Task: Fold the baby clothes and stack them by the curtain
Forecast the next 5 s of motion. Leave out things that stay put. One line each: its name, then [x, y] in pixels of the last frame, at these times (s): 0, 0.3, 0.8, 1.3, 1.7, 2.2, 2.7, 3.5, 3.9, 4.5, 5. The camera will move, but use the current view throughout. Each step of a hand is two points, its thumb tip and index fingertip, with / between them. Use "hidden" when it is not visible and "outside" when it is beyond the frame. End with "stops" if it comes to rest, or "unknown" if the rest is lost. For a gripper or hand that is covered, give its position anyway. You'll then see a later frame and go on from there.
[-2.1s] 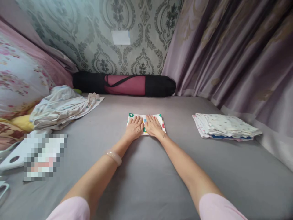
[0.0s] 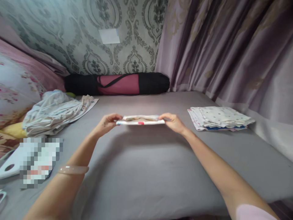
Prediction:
folded white garment with colorful letter print: [141, 120] [141, 128] [141, 128] [140, 128] [140, 128] [140, 128] [140, 128] [140, 128] [141, 128] [140, 129] [148, 125]
left hand: [122, 123]/[122, 121] [123, 132]/[123, 131] [127, 138]/[129, 136] [126, 139]/[127, 139] [134, 124]/[137, 120] [138, 125]/[137, 119] [137, 123]/[135, 118] [132, 126]/[130, 120] [124, 124]/[123, 121] [128, 129]/[123, 130] [138, 119]/[131, 109]
right hand: [162, 122]/[159, 121] [165, 130]/[159, 129] [153, 137]/[152, 137] [150, 137]/[152, 139] [146, 124]/[145, 118] [140, 126]/[140, 119] [143, 125]/[143, 118] [150, 125]/[151, 118] [162, 119]/[159, 118] [156, 129]/[156, 128] [165, 127]/[168, 121]

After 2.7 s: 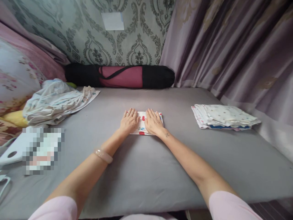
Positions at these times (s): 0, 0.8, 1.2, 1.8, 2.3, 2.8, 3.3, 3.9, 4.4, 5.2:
folded white garment with colorful letter print: [142, 122] [142, 122] [143, 123] [142, 123] [150, 120] [215, 110] [228, 109] [220, 113] [218, 114] [220, 112]
left hand: [139, 118]/[137, 112] [134, 120]/[132, 114] [126, 117]/[125, 114] [130, 123]/[125, 123] [141, 113]/[134, 103] [204, 105]/[202, 99] [221, 113]/[217, 104] [221, 114]/[215, 110] [221, 119]/[217, 114] [155, 120]/[154, 115]
right hand: [145, 119]/[146, 112] [152, 121]/[154, 113] [165, 115]/[161, 114] [159, 124]/[159, 123] [169, 123]/[171, 117] [243, 115]/[239, 110] [257, 111]/[249, 105] [240, 105]/[235, 103] [233, 107]/[230, 107] [212, 107]/[212, 105]

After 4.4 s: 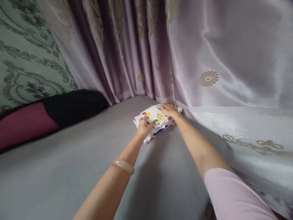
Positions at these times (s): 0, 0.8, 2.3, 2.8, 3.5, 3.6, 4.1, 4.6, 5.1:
folded white garment with colorful letter print: [157, 114] [143, 126] stops
left hand: [155, 123]/[152, 118] [83, 172]/[83, 163] outside unknown
right hand: [161, 106]/[161, 105] [146, 115]/[147, 111] [66, 188]/[70, 172] stops

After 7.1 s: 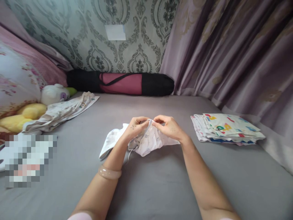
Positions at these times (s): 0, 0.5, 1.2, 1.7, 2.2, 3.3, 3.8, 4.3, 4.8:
white baby top with blue trim and ties: [146, 138] [146, 132] [146, 130] [150, 136] [148, 136] [140, 116] [142, 120] [145, 114] [149, 109]
left hand: [152, 122]/[152, 124] [138, 120]/[135, 122] [122, 125]/[124, 123] [132, 124]/[133, 121] [133, 115]/[131, 118] [126, 86]/[124, 87] [133, 90]/[130, 92] [138, 87]/[136, 90] [133, 82]/[133, 85]
right hand: [152, 123]/[153, 124] [159, 115]/[159, 116] [168, 114]/[168, 114] [163, 122]/[164, 123] [166, 125]/[164, 124] [159, 96]/[161, 96] [160, 100]/[160, 100] [165, 92]/[166, 94] [172, 86]/[171, 88]

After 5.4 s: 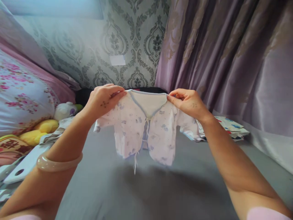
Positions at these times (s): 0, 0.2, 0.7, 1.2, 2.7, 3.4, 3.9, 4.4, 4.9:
white baby top with blue trim and ties: [146, 127] [144, 144] [144, 147] [143, 143] [142, 138] stops
left hand: [125, 95]/[125, 95] [130, 113]/[128, 116] [133, 123]/[133, 125] [134, 119]/[132, 122] [155, 125]/[157, 124] [156, 126]/[157, 122] [155, 127]/[157, 123] [155, 126]/[157, 121] [112, 129]/[110, 128]
right hand: [166, 98]/[167, 100] [157, 113]/[159, 115] [154, 124]/[154, 125] [151, 120]/[150, 120] [168, 130]/[172, 131] [176, 122]/[175, 119] [179, 125]/[175, 121] [163, 123]/[160, 119] [155, 129]/[155, 123]

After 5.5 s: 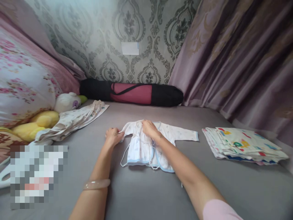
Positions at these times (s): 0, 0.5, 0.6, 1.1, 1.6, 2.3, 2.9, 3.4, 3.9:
left hand: [122, 132]/[120, 134] [125, 126]/[123, 125] [125, 123]/[124, 124] [115, 131]/[113, 128] [109, 126]/[108, 126] [125, 131]/[126, 125] [131, 154]/[127, 146] [129, 161]/[129, 153] [126, 163]/[129, 156]
right hand: [143, 125]/[141, 127] [134, 129]/[138, 123] [134, 129]/[138, 123] [134, 129]/[137, 122] [133, 129]/[136, 122] [134, 129]/[136, 123] [163, 129]/[160, 126] [179, 167]/[176, 154] [187, 168]/[177, 154]

